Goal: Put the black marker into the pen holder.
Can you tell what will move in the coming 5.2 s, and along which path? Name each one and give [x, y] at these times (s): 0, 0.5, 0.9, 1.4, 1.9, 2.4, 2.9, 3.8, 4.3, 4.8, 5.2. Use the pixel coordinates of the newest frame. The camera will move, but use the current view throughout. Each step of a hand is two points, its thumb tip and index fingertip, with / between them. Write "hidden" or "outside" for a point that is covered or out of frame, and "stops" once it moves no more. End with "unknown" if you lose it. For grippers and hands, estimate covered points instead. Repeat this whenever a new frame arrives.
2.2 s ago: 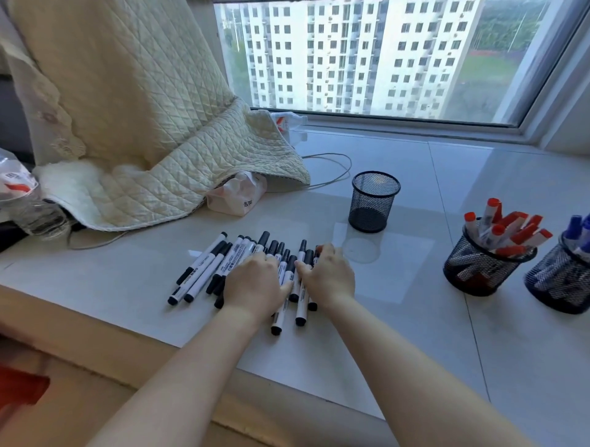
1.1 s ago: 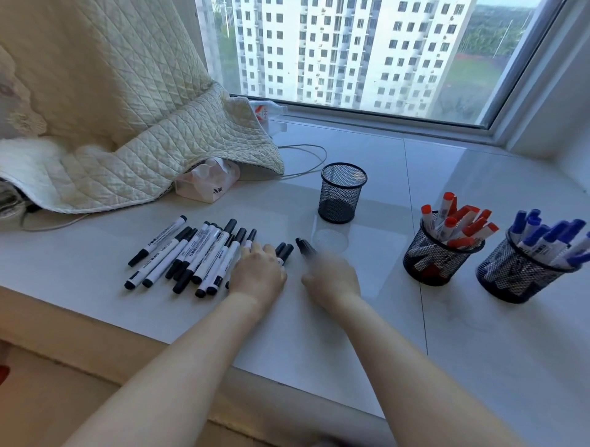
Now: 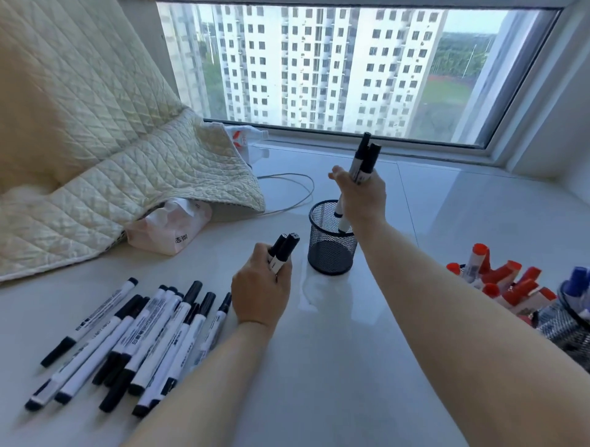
black mesh pen holder for black markers: [333, 239] [337, 265] [344, 334] [344, 406] [357, 394] stops
bunch of black-capped markers: [356, 184] [362, 224] [371, 292] [370, 360] [377, 360] [380, 338] hidden hidden hidden hidden hidden
bunch of black-capped markers: [271, 265] [270, 264] [265, 245] [299, 299] [308, 335] [322, 333] hidden hidden hidden hidden hidden
bunch of black-capped markers: hidden hidden hidden hidden [196, 358] [196, 358] [196, 358] [206, 338] [221, 345] [257, 351] [257, 395]
bunch of black-capped markers: hidden hidden hidden hidden [172, 333] [172, 333] [172, 333] [172, 333] [179, 335] [201, 329] [200, 350]
left hand: [286, 251]/[273, 259] [283, 249]/[276, 264] [283, 219]/[296, 241] [320, 262]/[338, 287] [330, 311]/[334, 325] [330, 300]/[327, 287] [270, 340]/[271, 310] [169, 328]/[151, 311] [199, 327]/[167, 305] [203, 336]/[187, 326] [207, 365]/[186, 368]
right hand: [336, 167]/[339, 179] [342, 220]/[349, 222] [353, 275]/[360, 279] [356, 326]/[358, 339] [369, 323]/[368, 335] [373, 311]/[366, 316] [363, 331]/[367, 295] [188, 320]/[227, 302] [207, 334]/[237, 312] [255, 364]/[271, 345] [264, 408]/[272, 394]

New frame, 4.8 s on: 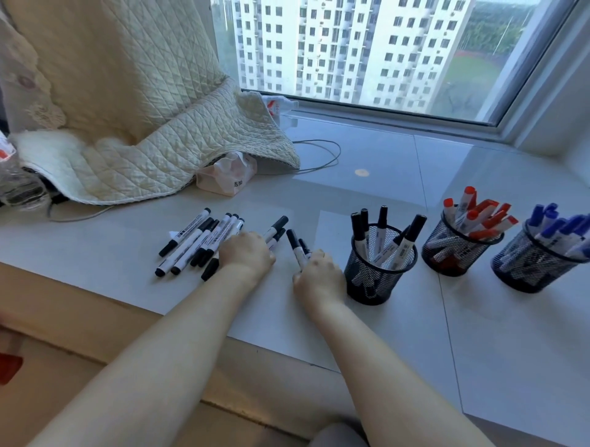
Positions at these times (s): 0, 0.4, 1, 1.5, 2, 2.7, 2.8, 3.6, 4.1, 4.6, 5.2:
bunch of black-capped markers: [303, 259] [310, 275] [476, 216] [411, 234] [409, 246] [402, 248] [402, 248] hidden hidden hidden hidden
bunch of black-capped markers: [262, 244] [267, 251] [339, 204] [350, 203] [351, 207] [371, 229] [375, 228] hidden hidden hidden hidden
left hand: [264, 248]/[251, 242] [273, 261]/[259, 261] [357, 203]/[346, 225] [372, 192]/[365, 214] [368, 192]/[371, 214] [387, 213]/[368, 188] [386, 205]/[375, 170] [374, 223]/[370, 223] [239, 239]/[244, 237] [206, 229]/[189, 219] [200, 225]/[182, 222]
right hand: [303, 267]/[312, 258] [315, 283]/[319, 277] [439, 188]/[435, 229] [386, 225]/[380, 234] [404, 216]/[400, 227] [405, 221]/[402, 232] [405, 221]/[400, 230] [397, 217]/[394, 200] [307, 221]/[290, 221] [242, 235]/[238, 235] [216, 221]/[245, 218]

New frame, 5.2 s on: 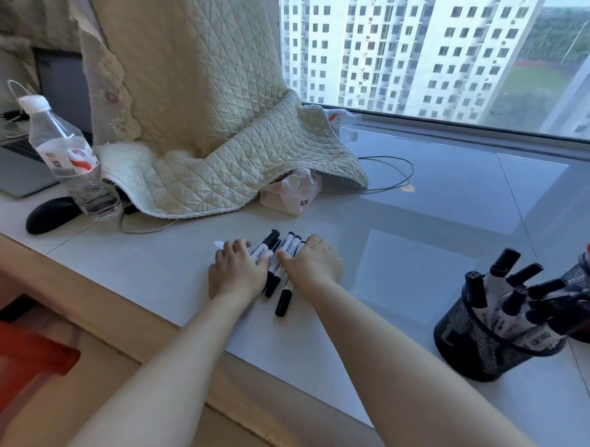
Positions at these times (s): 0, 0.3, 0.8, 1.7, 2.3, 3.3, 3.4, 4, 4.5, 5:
bunch of black-capped markers: [291, 277] [290, 277] [329, 285] [313, 260] [354, 329] outside outside [586, 265] [558, 291] [543, 302]
bunch of black-capped markers: [251, 260] [252, 257] [260, 266] [265, 271] [277, 292] [504, 278] [529, 265] [533, 281] [538, 300] [528, 298]
left hand: [265, 248]/[245, 242] [264, 249]/[245, 249] [268, 262]/[251, 264] [278, 266]/[254, 271] [285, 286]/[262, 294] [507, 257]/[494, 288] [532, 248]/[520, 280] [530, 249]/[526, 277] [525, 258]/[525, 274] [525, 273]/[514, 277]
right hand: [282, 244]/[310, 242] [288, 251]/[312, 244] [325, 273]/[332, 274] [305, 246]/[318, 251] [337, 316]/[346, 318] outside outside [529, 243]/[561, 261] [540, 245]/[514, 241] [542, 255]/[516, 239]

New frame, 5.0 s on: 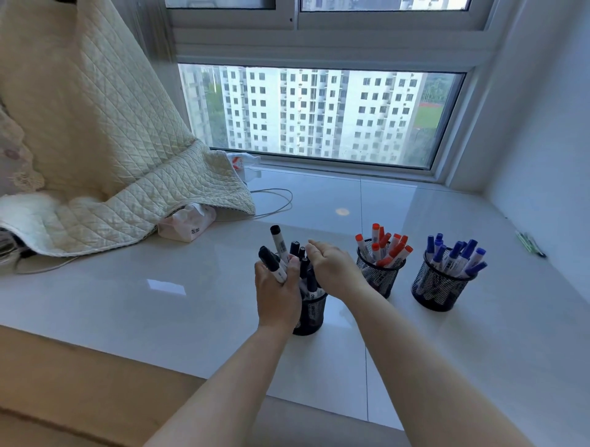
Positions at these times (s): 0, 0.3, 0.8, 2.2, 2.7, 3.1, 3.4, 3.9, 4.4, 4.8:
bunch of black-capped markers: [282, 267] [288, 261] [295, 263] hidden hidden hidden hidden hidden hidden hidden
black-capped white marker: hidden hidden hidden [322, 288] [320, 289] [325, 281] [341, 246] [360, 233] [344, 251] [335, 275]
black-capped white marker: hidden hidden hidden hidden [285, 277] [286, 275] [274, 237] [245, 220] [226, 237] [255, 248]
left hand: [295, 255]/[292, 259] [302, 263]/[304, 264] [300, 231]/[306, 224] [258, 254]/[270, 258] [288, 259]/[293, 258] [295, 259]/[290, 257] [269, 207]/[262, 213] [228, 235]/[228, 239] [248, 242]/[243, 242] [272, 251]/[273, 254]
right hand: [307, 243]/[307, 237] [310, 246]/[311, 240] [319, 253]/[311, 241] [339, 267]/[332, 264] [321, 281]/[320, 276] [322, 270]/[323, 271] [344, 222]/[346, 233] [357, 246]/[362, 241] [328, 266]/[334, 262] [329, 265]/[333, 262]

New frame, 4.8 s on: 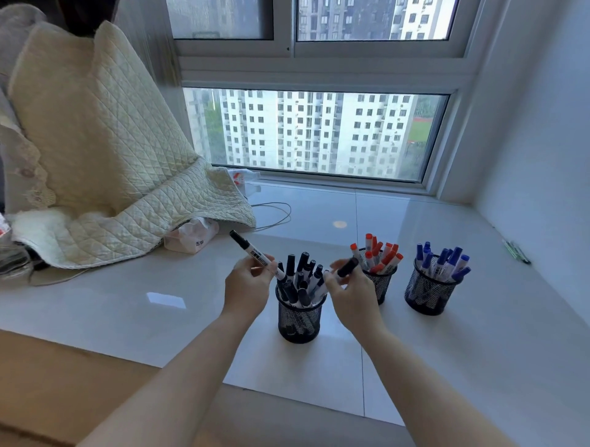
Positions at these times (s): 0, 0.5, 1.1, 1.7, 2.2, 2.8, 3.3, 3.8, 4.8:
black-capped white marker: [332, 280] [322, 285] [318, 293] hidden hidden hidden hidden hidden hidden
black-capped white marker: [258, 257] [267, 261] [277, 273] [288, 292] hidden hidden hidden hidden hidden
black-capped white marker: hidden hidden hidden [310, 292] [329, 266] [348, 225] [370, 239] [341, 262] [311, 290]
black-capped white marker: hidden hidden hidden hidden [300, 279] [289, 249] [238, 214] [230, 233] [251, 262]
left hand: [274, 260]/[275, 262] [275, 264]/[254, 238] [275, 259]/[265, 239] [290, 271]/[291, 274] [307, 256]/[311, 258] [289, 223]/[285, 225] [230, 229]/[232, 231] [246, 237]/[252, 243] [254, 255]/[258, 257]
right hand: [326, 271]/[330, 269] [321, 275]/[325, 262] [317, 276]/[316, 274] [311, 280]/[309, 273] [334, 242]/[342, 243] [373, 237]/[374, 239] [340, 252]/[341, 244] [320, 269]/[316, 273] [313, 272]/[307, 280]

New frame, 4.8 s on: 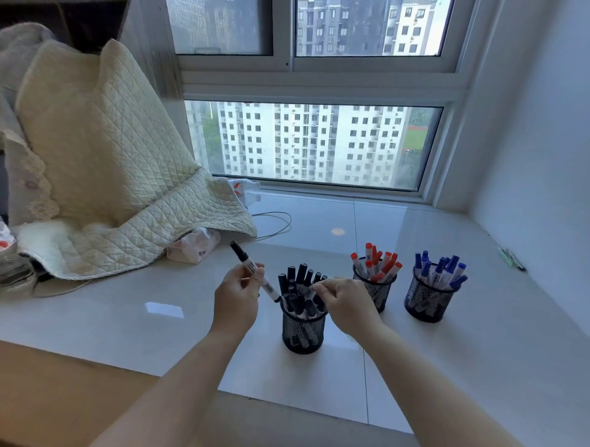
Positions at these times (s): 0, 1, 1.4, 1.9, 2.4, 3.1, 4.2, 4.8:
black-capped white marker: [255, 272] [288, 306] hidden hidden hidden hidden hidden hidden
black-capped white marker: hidden hidden [314, 291] [317, 287] [347, 238] [344, 252] [317, 288] hidden
left hand: [259, 266]/[263, 267] [287, 296]/[283, 283] [306, 314]/[291, 285] [321, 314]/[295, 281] [321, 312]/[305, 288] [321, 313]/[304, 287] [322, 315]/[306, 289] [322, 311]/[299, 286]
right hand: [315, 281]/[309, 289] [319, 278]/[316, 275] [312, 280]/[309, 274] [312, 276]/[318, 274] [372, 241]/[367, 245] [327, 260]/[324, 263] [319, 276]/[313, 275] [322, 278]/[319, 270]

